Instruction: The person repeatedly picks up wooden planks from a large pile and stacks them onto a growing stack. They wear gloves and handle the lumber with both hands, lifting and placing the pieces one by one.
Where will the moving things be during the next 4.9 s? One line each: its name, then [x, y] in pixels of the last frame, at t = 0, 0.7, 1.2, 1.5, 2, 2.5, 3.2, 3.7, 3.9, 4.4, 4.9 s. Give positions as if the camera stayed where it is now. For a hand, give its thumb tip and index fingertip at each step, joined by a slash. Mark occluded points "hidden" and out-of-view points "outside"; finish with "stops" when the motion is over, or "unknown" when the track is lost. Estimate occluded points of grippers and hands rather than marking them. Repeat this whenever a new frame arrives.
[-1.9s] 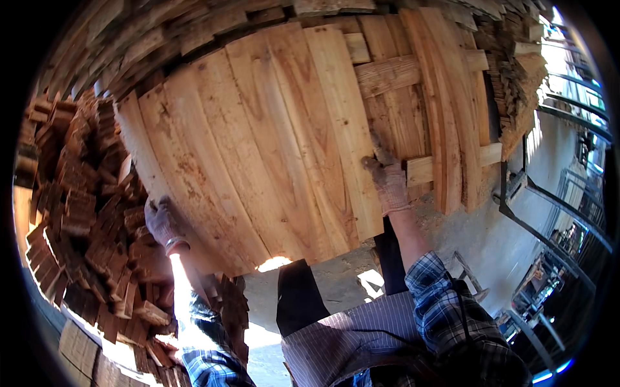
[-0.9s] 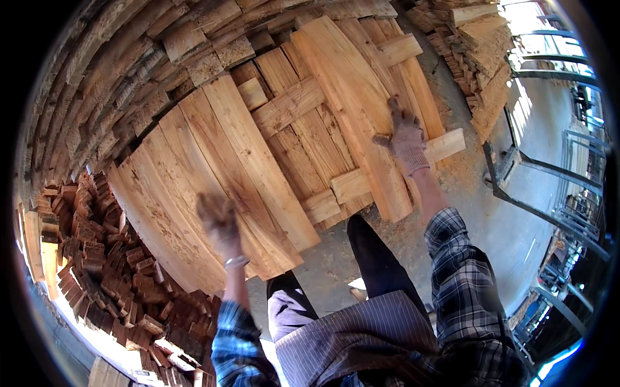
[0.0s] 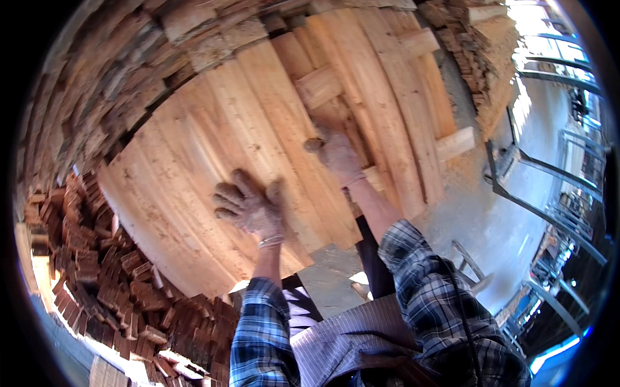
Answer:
grained wooden plank: [373, 116] [388, 109] [352, 160] [298, 291] [282, 280] [188, 181] [177, 138] stops
grained wooden plank: [397, 111] [395, 105] [354, 154] [297, 287] [283, 275] [186, 178] [174, 165] [253, 256] [254, 251] [242, 261] [242, 261]
pair of narrow planks: [421, 116] [421, 116] [421, 116] [421, 116] [421, 116] [421, 116] [421, 116] [421, 116] [421, 116] [361, 121] [259, 224]
left hand: [272, 183]/[230, 176] [269, 179]/[229, 172] [296, 243]/[267, 233] [263, 302]/[269, 293] [259, 297]/[262, 289] [202, 256]/[179, 259] [219, 251]/[186, 253] [229, 267]/[202, 262] [227, 258]/[202, 249] [277, 237]/[249, 224] [275, 247]/[249, 218]
right hand: [306, 148]/[313, 128] [407, 118]/[411, 94] [378, 216]/[375, 192] [300, 291]/[293, 280] [291, 289]/[279, 267] [210, 198]/[171, 167] [197, 186]/[153, 169] [249, 261]/[239, 252] [249, 264]/[234, 251] [357, 140]/[381, 103] [271, 249]/[274, 203]

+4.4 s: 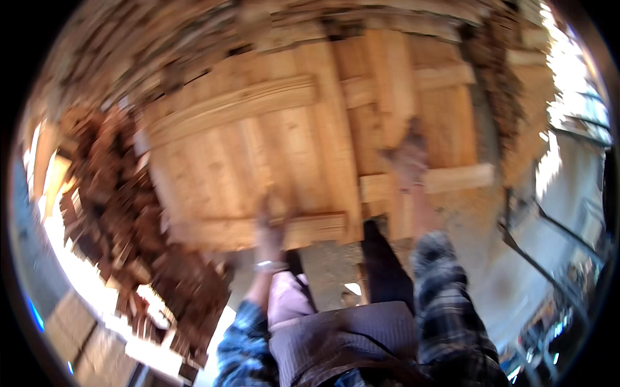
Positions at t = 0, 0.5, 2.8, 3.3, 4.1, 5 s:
pair of narrow planks: [399, 131] [284, 186] [177, 154] [204, 156] stops
left hand: [295, 210]/[274, 190] [291, 212]/[277, 182] [171, 196]/[158, 181] [380, 212]/[371, 195] [521, 111]/[503, 101] [526, 150]/[514, 144]
right hand: [391, 147]/[419, 119] [287, 212]/[303, 175] [226, 168]/[233, 140] [457, 212]/[459, 207] [518, 170]/[512, 168] [528, 155]/[522, 154]

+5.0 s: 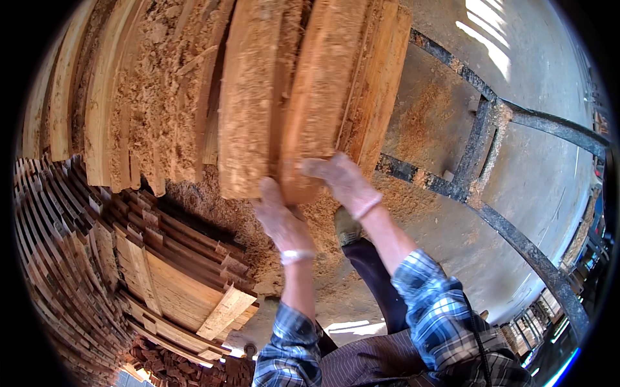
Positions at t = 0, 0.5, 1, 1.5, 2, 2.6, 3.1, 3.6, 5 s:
bundle of sawdust-covered planks: [286, 92] [307, 80] [343, 92] [329, 83] [320, 314] [308, 331] [320, 335] [218, 347] [181, 312]
left hand: [275, 183]/[266, 179] [231, 156]/[229, 158] [315, 176]/[279, 159] [275, 154]/[269, 137] [310, 371]/[314, 345] [318, 365]/[327, 356] [317, 352]/[319, 340] [267, 378]/[240, 357] [211, 333]/[211, 327]
right hand: [303, 166]/[303, 164] [311, 178]/[306, 166] [386, 163]/[371, 168] [357, 143]/[350, 135] [370, 341]/[365, 331] [348, 326]/[346, 325] [356, 311]/[346, 312] [286, 353]/[278, 335] [281, 269]/[284, 261]

